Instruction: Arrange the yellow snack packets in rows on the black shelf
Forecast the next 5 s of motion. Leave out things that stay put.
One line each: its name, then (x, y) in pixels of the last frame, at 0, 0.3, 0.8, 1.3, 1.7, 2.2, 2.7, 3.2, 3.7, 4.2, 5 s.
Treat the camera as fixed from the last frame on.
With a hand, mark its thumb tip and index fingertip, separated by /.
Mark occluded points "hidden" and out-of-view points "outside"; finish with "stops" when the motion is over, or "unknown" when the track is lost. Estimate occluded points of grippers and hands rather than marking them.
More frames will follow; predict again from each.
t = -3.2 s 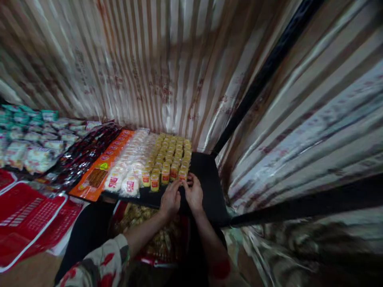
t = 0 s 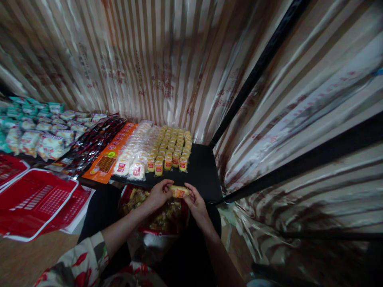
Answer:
yellow snack packet: (179, 192) (187, 186) (201, 155) (198, 144) (194, 141) (193, 142) (194, 138) stops
left hand: (170, 193)/(174, 184) (185, 184)/(190, 182) (206, 164)/(206, 156) (204, 151)/(198, 147) (201, 151)/(196, 148) (200, 150)/(195, 147) unknown
right hand: (185, 195)/(185, 184) (188, 187)/(186, 181) (203, 157)/(203, 155) (200, 144)/(199, 143) (196, 140)/(197, 140) (194, 141)/(195, 141) (200, 151)/(199, 150) (179, 193)/(174, 192) (173, 221)/(167, 219) unknown

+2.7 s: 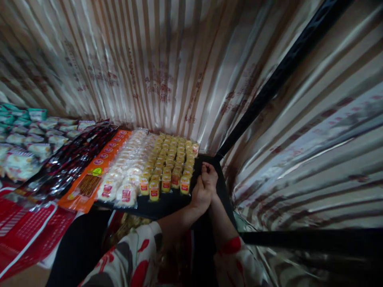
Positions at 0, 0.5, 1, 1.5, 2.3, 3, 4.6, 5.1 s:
yellow snack packet: hidden hidden hidden hidden (174, 244) (205, 200) (198, 151) (198, 150)
right hand: (204, 166)/(203, 164) (178, 230)/(172, 226) (171, 261)/(164, 254) unknown

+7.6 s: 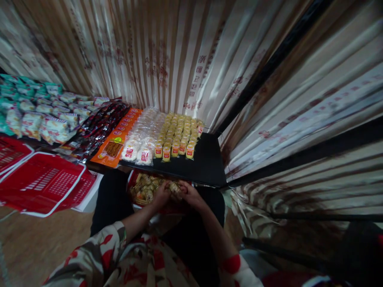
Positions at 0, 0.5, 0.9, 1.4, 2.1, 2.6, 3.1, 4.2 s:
yellow snack packet: (175, 189) (184, 186) (197, 180) (207, 170) (213, 146) (207, 131) (203, 130) (201, 131)
left hand: (170, 192)/(172, 182) (177, 185)/(180, 176) (189, 174)/(189, 171) (198, 165)/(195, 168) (210, 158)/(210, 155) (209, 148)/(203, 144) (206, 156)/(201, 149) (208, 156)/(205, 147)
right hand: (178, 192)/(176, 183) (192, 188)/(188, 181) (201, 183)/(197, 178) (214, 172)/(206, 174) (212, 150)/(210, 147) (205, 137)/(205, 133) (202, 134)/(203, 130) (200, 135)/(202, 131)

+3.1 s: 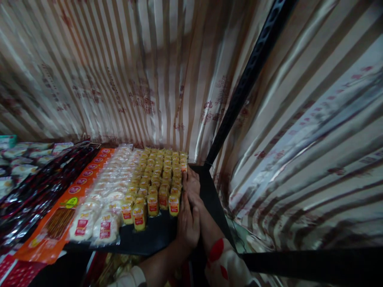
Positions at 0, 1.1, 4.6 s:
left hand: (194, 208)/(187, 194) (196, 209)/(190, 192) outside/(146, 272)
right hand: (186, 172)/(186, 165) (183, 172)/(186, 165) outside/(157, 267)

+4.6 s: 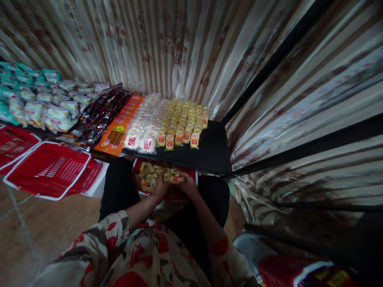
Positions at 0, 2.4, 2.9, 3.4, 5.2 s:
yellow snack packet: (175, 179) (208, 125) stops
right hand: (181, 183)/(178, 175) (210, 128)/(211, 123) (210, 128)/(211, 123) (208, 134)/(207, 124) (167, 179)/(164, 178)

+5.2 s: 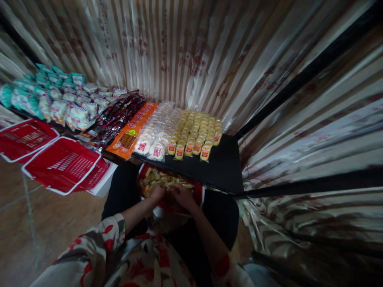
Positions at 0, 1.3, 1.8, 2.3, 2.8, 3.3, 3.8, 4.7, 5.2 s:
yellow snack packet: hidden (168, 187) (178, 189) (188, 183) (209, 177) (201, 158) (196, 153) (198, 151) (198, 150)
left hand: (164, 190)/(166, 191) (164, 184)/(165, 178) (177, 181)/(174, 177) (183, 181)/(181, 175) (206, 186)/(201, 180) (194, 176)/(198, 168) (192, 171)/(197, 162) (197, 166)/(200, 158) (198, 165)/(201, 157)
right hand: (172, 189)/(168, 187) (174, 191)/(169, 183) (185, 199)/(178, 192) (199, 189)/(201, 181) (208, 180)/(210, 175) (203, 164)/(206, 156) (202, 161)/(199, 156) (202, 161)/(200, 153) (203, 162)/(203, 153)

